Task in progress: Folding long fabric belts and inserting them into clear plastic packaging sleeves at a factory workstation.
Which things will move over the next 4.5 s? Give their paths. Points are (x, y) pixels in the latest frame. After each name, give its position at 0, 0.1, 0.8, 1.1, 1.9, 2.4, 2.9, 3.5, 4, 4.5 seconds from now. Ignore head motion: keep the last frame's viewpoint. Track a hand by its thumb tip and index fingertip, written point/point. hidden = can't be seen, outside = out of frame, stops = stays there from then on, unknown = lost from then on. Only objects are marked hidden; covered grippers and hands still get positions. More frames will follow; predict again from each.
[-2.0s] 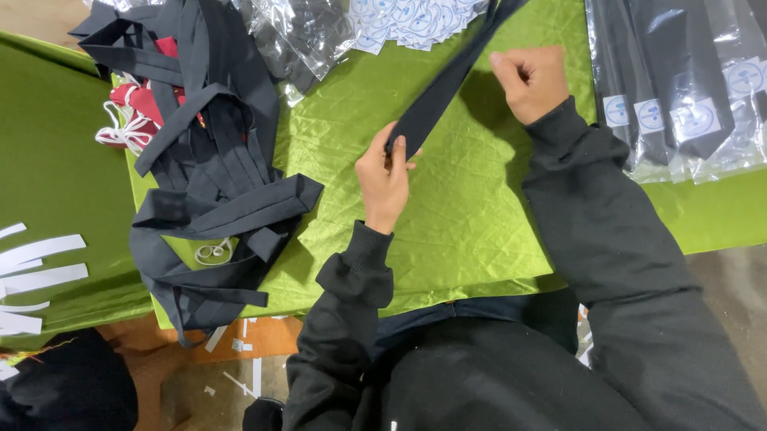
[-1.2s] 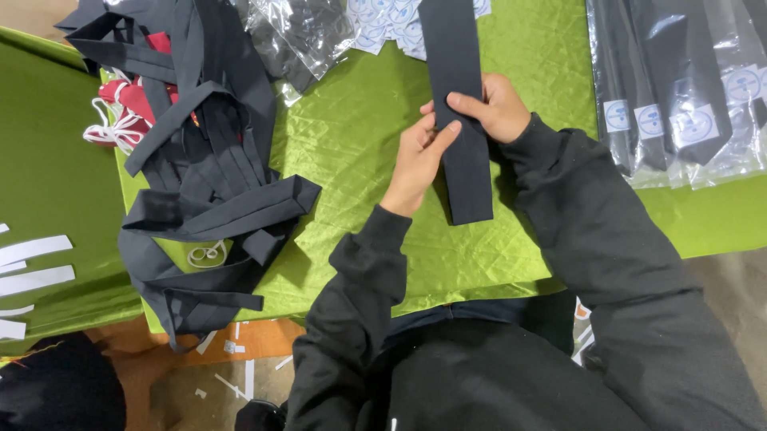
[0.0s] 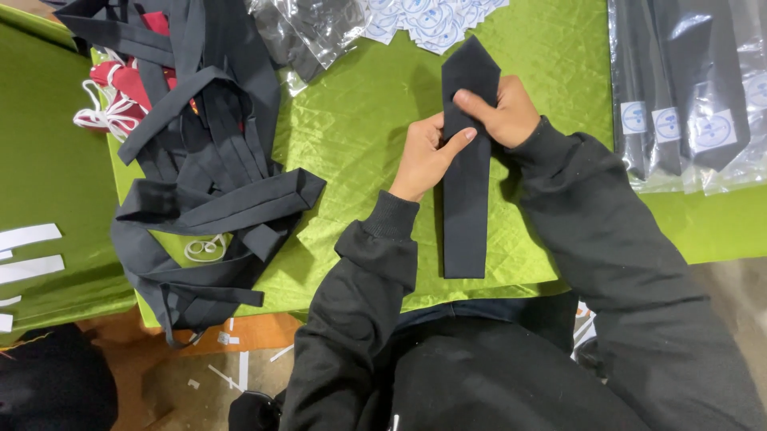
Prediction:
black fabric necktie: (467, 162) (467, 159) (456, 177) (455, 177) (456, 176) (454, 173) (480, 132) (479, 131) (491, 125) (480, 138)
left hand: (474, 129)/(477, 122) (475, 130)/(478, 123) (460, 115)/(459, 117) (456, 124)/(462, 117) (442, 113)/(458, 103) (445, 107)/(457, 106) (493, 159)/(489, 148) (468, 243)/(478, 231) (493, 158)/(466, 117) (480, 231)/(465, 188)
right hand: (464, 85)/(477, 106) (478, 64)/(486, 103) (464, 87)/(488, 122) (465, 87)/(485, 124) (462, 90)/(478, 116) (458, 90)/(469, 112) (484, 53)/(511, 83) (488, 48)/(519, 79) (508, 39)/(521, 70) (490, 52)/(489, 56)

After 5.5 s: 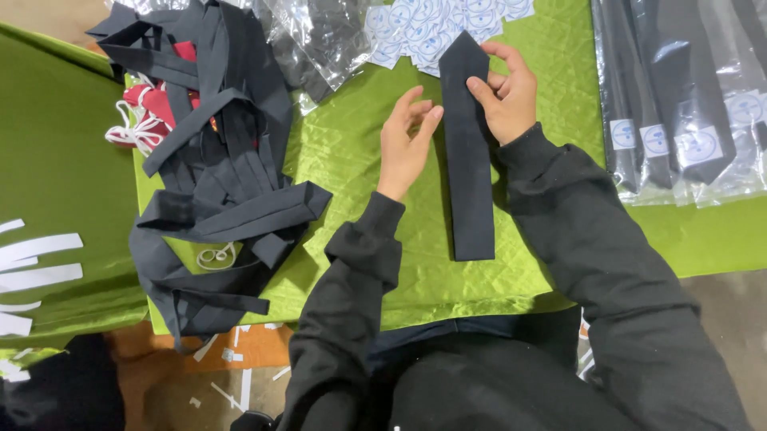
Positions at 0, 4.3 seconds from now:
black fabric necktie: (469, 147) (455, 169)
left hand: (440, 114)/(426, 92) (461, 105)/(358, 63)
right hand: (470, 77)/(480, 48) outside/(453, 38)

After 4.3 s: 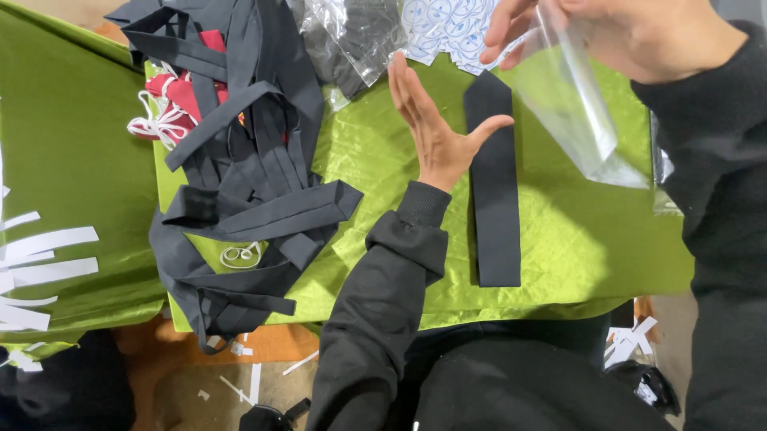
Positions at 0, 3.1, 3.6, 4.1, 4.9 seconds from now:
clear plastic sleeve: (575, 102) (414, 75) (399, 51) (426, 55) (478, 47)
left hand: (509, 112)/(409, 67) (407, 89)/(386, 58) (406, 78)/(381, 49) (441, 85)/(411, 39) (366, 73)/(360, 45)

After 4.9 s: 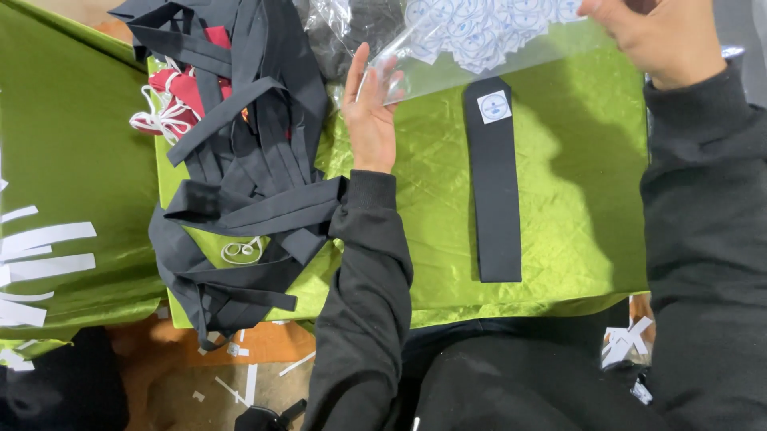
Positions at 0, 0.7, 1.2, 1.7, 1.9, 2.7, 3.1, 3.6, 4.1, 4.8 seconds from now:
clear plastic sleeve: (479, 50) (468, 59) (393, 35) (402, 33) (430, 32) (475, 35) (475, 36) (477, 31) (421, 21) (422, 26)
left hand: (369, 74)/(363, 46) (441, 115)/(433, 48) (440, 83)/(400, 54) (443, 87)/(422, 59) (463, 87)/(447, 61) (469, 99)/(436, 58) (469, 93)/(438, 62) (467, 88)/(439, 55) (439, 78)/(408, 58) (438, 78)/(411, 58)

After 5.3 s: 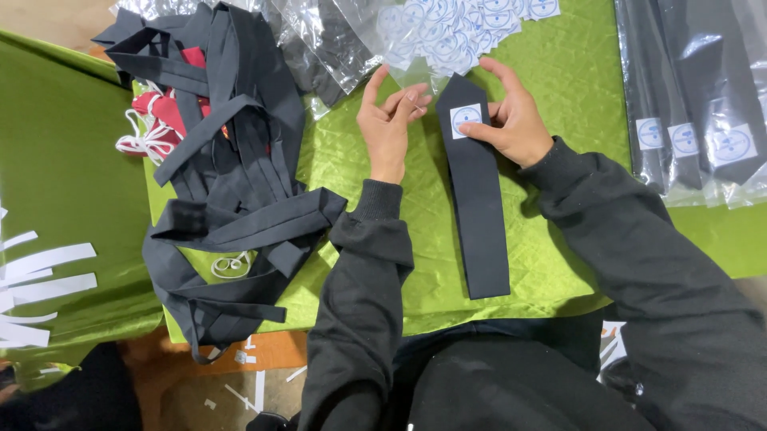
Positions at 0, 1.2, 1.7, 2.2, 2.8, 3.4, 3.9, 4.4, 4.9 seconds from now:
black fabric necktie: (477, 186) (485, 179) (493, 183) stops
clear plastic sleeve: (389, 30) (395, 31) (414, 32) (416, 33) (397, 35) (399, 37) (399, 39) (404, 44) (412, 49)
white label with blue logo: (466, 121) (476, 105) (474, 113) (470, 116) (474, 109) (477, 108) (478, 113) (472, 118) (471, 117)
left hand: (413, 91)/(387, 67) (426, 95)/(414, 71) (436, 100)/(434, 84) (447, 108)/(441, 75) (440, 107)/(419, 71) (433, 110)/(407, 65) (440, 114)/(412, 62) (439, 102)/(415, 66) (446, 103)/(419, 66)
right hand: (462, 126)/(481, 61) (471, 111)/(487, 58) (471, 120)/(474, 71) (466, 121)/(477, 63) (469, 114)/(469, 78) (470, 110)/(475, 70) (469, 116)/(475, 70) (464, 122)/(473, 71) (464, 120)/(480, 63)

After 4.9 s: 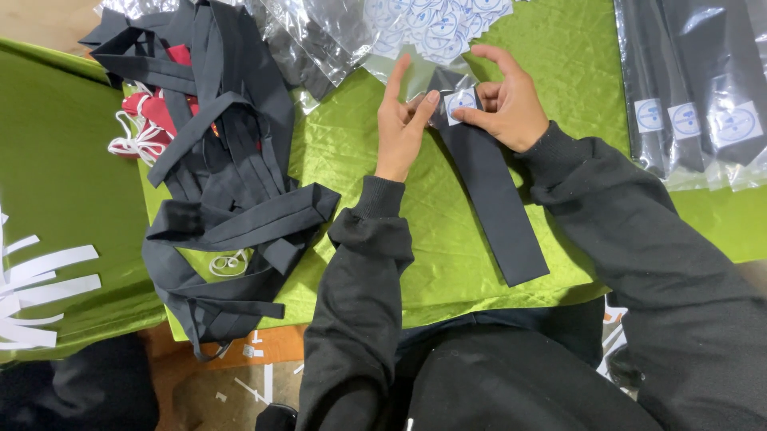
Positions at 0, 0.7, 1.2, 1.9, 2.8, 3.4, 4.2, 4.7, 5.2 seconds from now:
black fabric necktie: (488, 177) (479, 175) (478, 174) (480, 177) (482, 182) (479, 182) (482, 172) (472, 162) (465, 151)
clear plastic sleeve: (398, 38) (403, 43) (406, 52) (424, 55) (416, 52) (430, 67) (458, 106) (458, 130) (458, 135)
white label with blue logo: (461, 107) (449, 105) (448, 100) (451, 102) (456, 105) (451, 119) (459, 103) (451, 100) (450, 83)
left hand: (435, 94)/(407, 56) (438, 99)/(374, 68) (432, 97)/(381, 79) (428, 94)/(422, 74) (434, 96)/(439, 87) (437, 100)/(423, 75) (478, 171)/(462, 136) (470, 199)/(455, 165) (470, 220)/(454, 180)
right hand: (454, 110)/(469, 50) (450, 117)/(464, 49) (444, 118)/(464, 47) (453, 120)/(484, 117) (457, 119)/(459, 112) (492, 206)/(487, 180) (515, 257)/(505, 250) (515, 249)/(504, 246) (507, 238)/(495, 241)

